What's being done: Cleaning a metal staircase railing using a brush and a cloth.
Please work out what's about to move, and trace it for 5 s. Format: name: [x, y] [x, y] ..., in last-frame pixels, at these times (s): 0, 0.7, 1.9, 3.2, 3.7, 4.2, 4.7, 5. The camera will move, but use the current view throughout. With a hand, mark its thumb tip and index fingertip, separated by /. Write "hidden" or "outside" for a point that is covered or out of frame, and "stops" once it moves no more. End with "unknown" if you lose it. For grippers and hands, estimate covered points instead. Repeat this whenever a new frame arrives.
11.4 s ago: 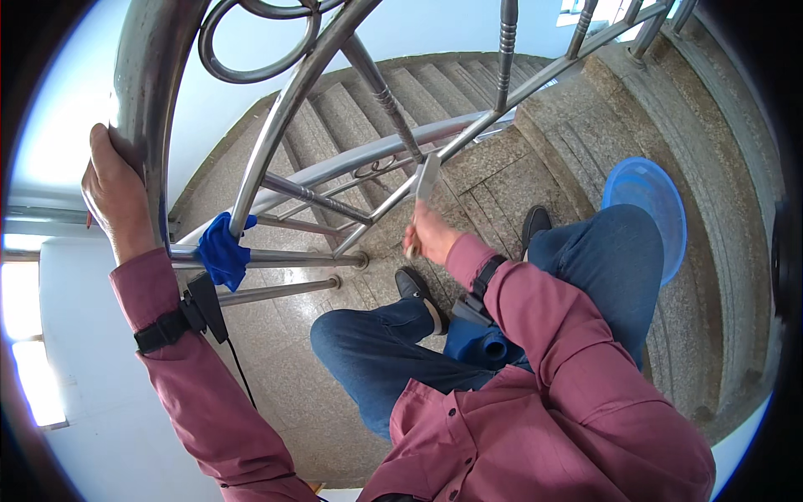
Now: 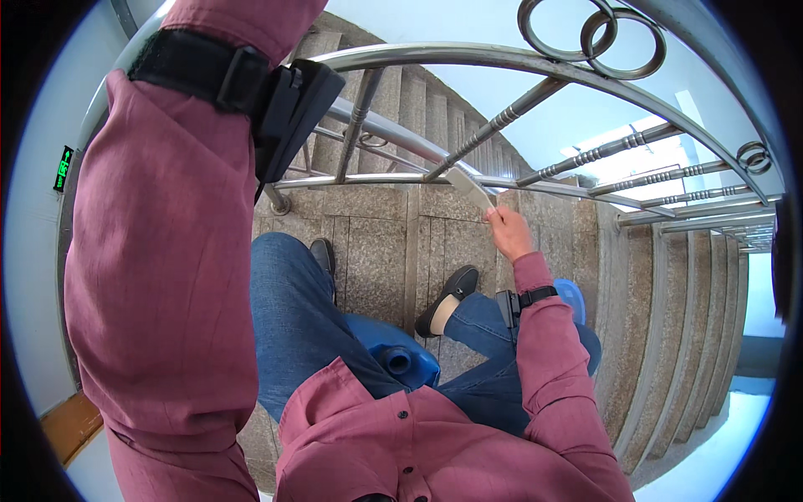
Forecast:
beige scrubbing brush: [474, 192] [433, 191] [518, 178] [546, 313] [567, 318] [642, 266] [655, 163] [583, 148]
right hand: [490, 210]/[491, 220] [431, 190]/[419, 197] [516, 177]/[511, 189] [534, 321]/[534, 326] [557, 329]/[556, 332] [631, 274]/[623, 276] [632, 175]/[623, 167] [564, 166]/[561, 156]

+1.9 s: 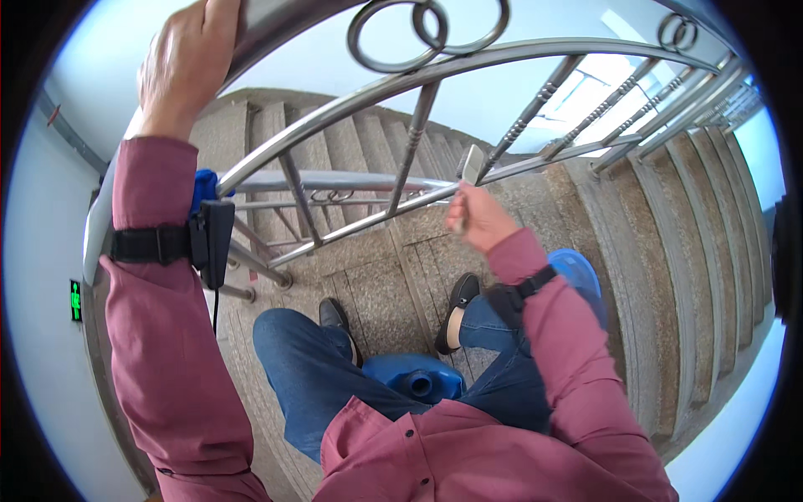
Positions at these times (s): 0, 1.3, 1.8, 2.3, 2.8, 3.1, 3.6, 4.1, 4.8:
beige scrubbing brush: [467, 182] [562, 291] [584, 287] [626, 208] [566, 106] [493, 132] [462, 142] [416, 187] [401, 158]
left hand: [231, 10]/[227, 5] [214, 17]/[209, 29] [221, 26]/[217, 18] [224, 25]/[220, 26] [205, 51]/[205, 31] [202, 41]/[202, 31] [435, 188]/[445, 161] [396, 218]/[392, 197] [386, 175]/[372, 175]
right hand: [465, 181]/[465, 194] [554, 303]/[556, 307] [577, 302]/[579, 305] [618, 221]/[611, 226] [541, 133]/[534, 129] [476, 159]/[475, 149] [447, 167]/[442, 155] [419, 254]/[426, 249] [418, 290]/[423, 290]

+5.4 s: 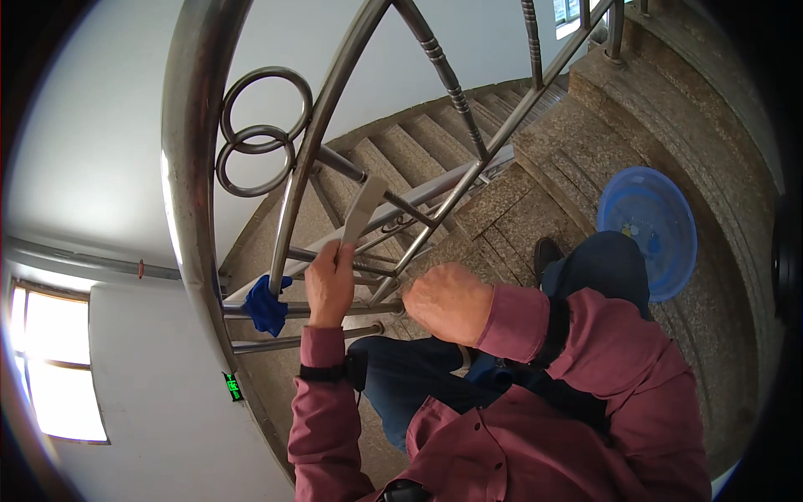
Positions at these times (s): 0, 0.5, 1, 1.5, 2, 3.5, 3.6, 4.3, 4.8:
beige scrubbing brush: [358, 218] [357, 217] [375, 190] [372, 194] [370, 244] [364, 205] [382, 214] [436, 117] [428, 77]
left hand: [349, 242]/[346, 251] [345, 242]/[342, 247] [367, 217]/[363, 228] [361, 220]/[358, 232] [385, 264]/[389, 282] [373, 211]/[395, 223] [392, 227]/[413, 237] [423, 179]/[412, 171] [407, 124]/[405, 127]
right hand: [425, 311]/[432, 309] [426, 309]/[432, 306] [430, 306]/[433, 302] [433, 307]/[438, 302] [437, 302]/[443, 295] [413, 274]/[422, 271] [410, 273]/[420, 269] [420, 147]/[427, 167] [415, 99]/[411, 125]

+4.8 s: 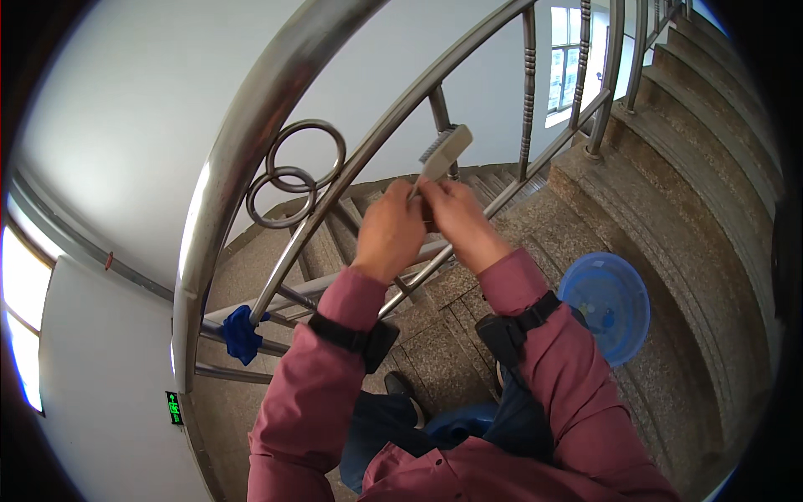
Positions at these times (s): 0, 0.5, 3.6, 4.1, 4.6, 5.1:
beige scrubbing brush: [438, 162] [453, 146] [471, 157] [466, 161] [475, 163] [491, 154]
left hand: [413, 198]/[409, 200] [433, 174]/[426, 182] [234, 110]/[239, 132] stops
right hand: [424, 179]/[415, 199] [443, 163]/[430, 181] [472, 144]/[463, 156] [467, 151]/[458, 164] [478, 180]/[480, 191] [506, 170]/[515, 169]

